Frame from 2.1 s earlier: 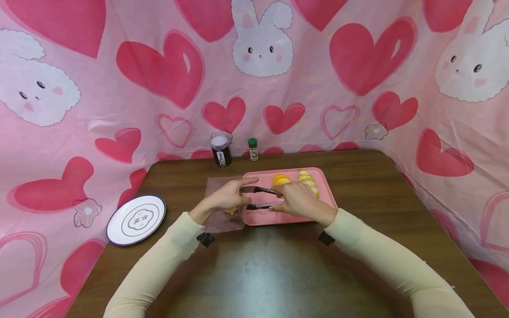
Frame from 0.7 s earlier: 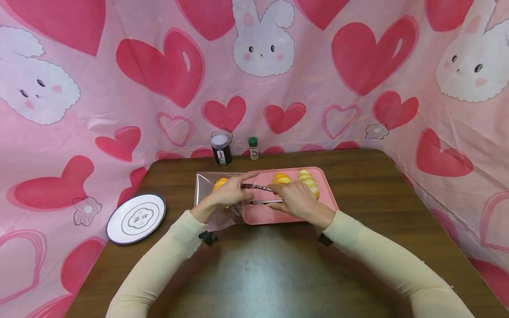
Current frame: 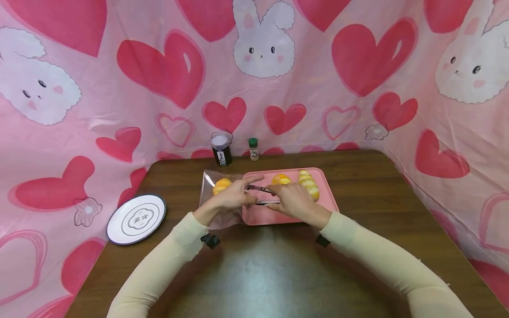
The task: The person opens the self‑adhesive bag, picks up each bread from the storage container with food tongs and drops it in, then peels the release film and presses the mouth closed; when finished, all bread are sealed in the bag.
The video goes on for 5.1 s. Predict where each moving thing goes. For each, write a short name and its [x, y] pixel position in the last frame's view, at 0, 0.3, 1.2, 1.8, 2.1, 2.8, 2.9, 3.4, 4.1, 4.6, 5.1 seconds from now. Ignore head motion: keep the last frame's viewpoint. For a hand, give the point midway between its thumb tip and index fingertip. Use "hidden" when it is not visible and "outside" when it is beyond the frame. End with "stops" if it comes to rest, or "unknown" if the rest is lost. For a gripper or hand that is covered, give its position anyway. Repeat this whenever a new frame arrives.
black-tipped metal tongs: [260, 196] [257, 196] [257, 196] [256, 197] [256, 198] [272, 194] [275, 194] [293, 187] [310, 184] stops
orange ridged bread roll: [223, 188] [220, 189] [217, 189] [219, 191] [224, 208] [220, 206] [218, 206] [217, 206] stops
left hand: [261, 189] [259, 186] [264, 189] [259, 186] [254, 186] [245, 183] [243, 183] [240, 182] [239, 185] [237, 184] [241, 187]
right hand: [266, 200] [264, 200] [260, 200] [260, 202] [262, 201] [276, 200] [277, 198] [299, 193] [317, 188] stops

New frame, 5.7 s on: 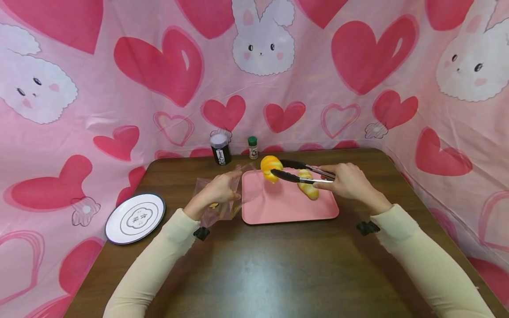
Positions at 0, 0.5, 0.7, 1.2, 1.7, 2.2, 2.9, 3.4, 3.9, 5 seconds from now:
black-tipped metal tongs: [307, 175] [297, 174] [293, 175] [288, 183] [280, 185] [279, 185] [274, 188] [266, 191] [262, 192] [260, 193]
round orange ridged bun: [271, 168] [259, 168] [255, 170] [250, 182] [248, 187] [246, 189] [244, 190] [239, 191] [235, 192] hidden
right hand: [318, 178] [308, 180] [303, 180] [298, 186] [291, 190] [289, 191] [284, 193] [275, 195] [268, 197] [268, 198]

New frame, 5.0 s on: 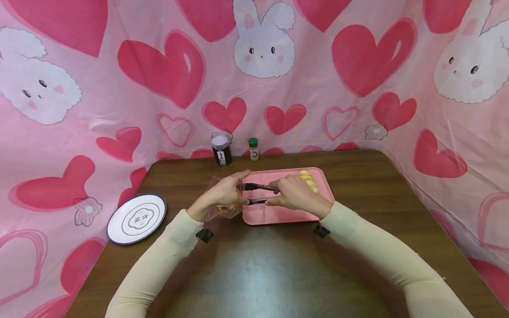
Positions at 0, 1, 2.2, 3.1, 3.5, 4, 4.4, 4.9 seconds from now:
black-tipped metal tongs: [260, 193] [255, 194] [286, 183] [324, 188] [332, 193] [334, 194] [335, 194] [331, 191]
round orange ridged bun: hidden [221, 187] [235, 187] stops
long yellow striped bread: [309, 183] [309, 183] [309, 183] [309, 183] [309, 183] [308, 182] [307, 182] [299, 178]
right hand: [268, 198] [262, 198] [296, 192] [335, 195] [344, 205] [346, 204] [347, 202] [345, 197]

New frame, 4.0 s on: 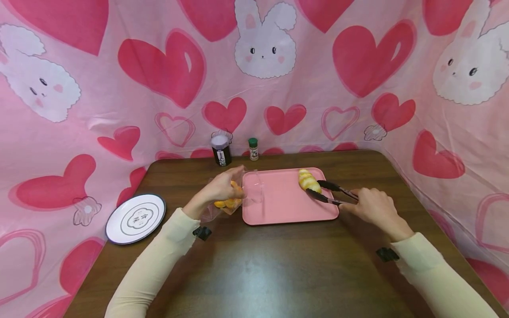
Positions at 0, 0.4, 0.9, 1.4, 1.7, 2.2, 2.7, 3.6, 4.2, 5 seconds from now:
black-tipped metal tongs: [335, 194] [335, 195] [332, 191] [325, 188] [321, 191] [312, 192] [302, 190] [283, 190] stops
long yellow striped bread: [309, 183] [309, 182] [301, 179] [286, 179] [280, 186] [270, 193] [261, 192] [250, 200] stops
left hand: [243, 181] [244, 181] [244, 182] [245, 183] [245, 184] [245, 187] [247, 189] [251, 187] stops
right hand: [346, 204] [348, 202] [346, 197] [338, 193] [335, 193] [325, 195] [314, 191] [293, 190] [287, 190] [289, 187]

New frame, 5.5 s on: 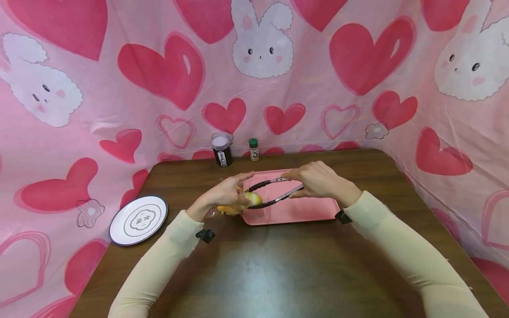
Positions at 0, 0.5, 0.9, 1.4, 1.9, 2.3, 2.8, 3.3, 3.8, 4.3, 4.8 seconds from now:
long yellow striped bread: [247, 200] [244, 198] [243, 197] [241, 199] [241, 196] [242, 198] [241, 199] [242, 198] [243, 192] [241, 190] [242, 194]
left hand: [253, 189] [249, 186] [247, 184] [246, 185] [246, 183] [250, 186] [247, 183] [243, 180] [247, 183] [245, 181] [249, 183]

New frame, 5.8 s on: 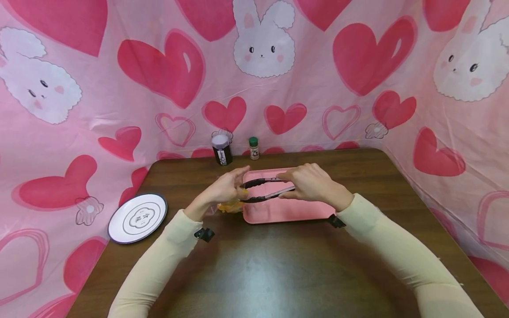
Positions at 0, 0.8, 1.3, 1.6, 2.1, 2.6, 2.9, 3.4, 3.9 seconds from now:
clear plastic bag: [227, 195] [226, 194] [227, 193] [226, 193] [226, 191] [225, 189] [225, 187] [226, 184] [231, 177]
black-tipped metal tongs: [270, 188] [277, 185] [300, 178] [320, 170] [349, 171] [358, 178] [360, 181] stops
orange ridged bread roll: [227, 208] [228, 206] [227, 205] [226, 204] [226, 202] [224, 199] [223, 197] [223, 194] [227, 188]
round orange ridged bun: hidden hidden [235, 188] [234, 188] [232, 187] [231, 185] [230, 184] [230, 181] [234, 172]
long yellow striped bread: [238, 196] [232, 197] [231, 197] [229, 196] [227, 194] [224, 191] [223, 190] [222, 187] [225, 179]
left hand: [249, 182] [244, 179] [241, 177] [238, 175] [232, 172] [226, 171] [224, 170] [220, 165] [223, 153]
right hand: [279, 190] [287, 186] [313, 179] [330, 178] [357, 176] [365, 183] [365, 190] [364, 189] [333, 171]

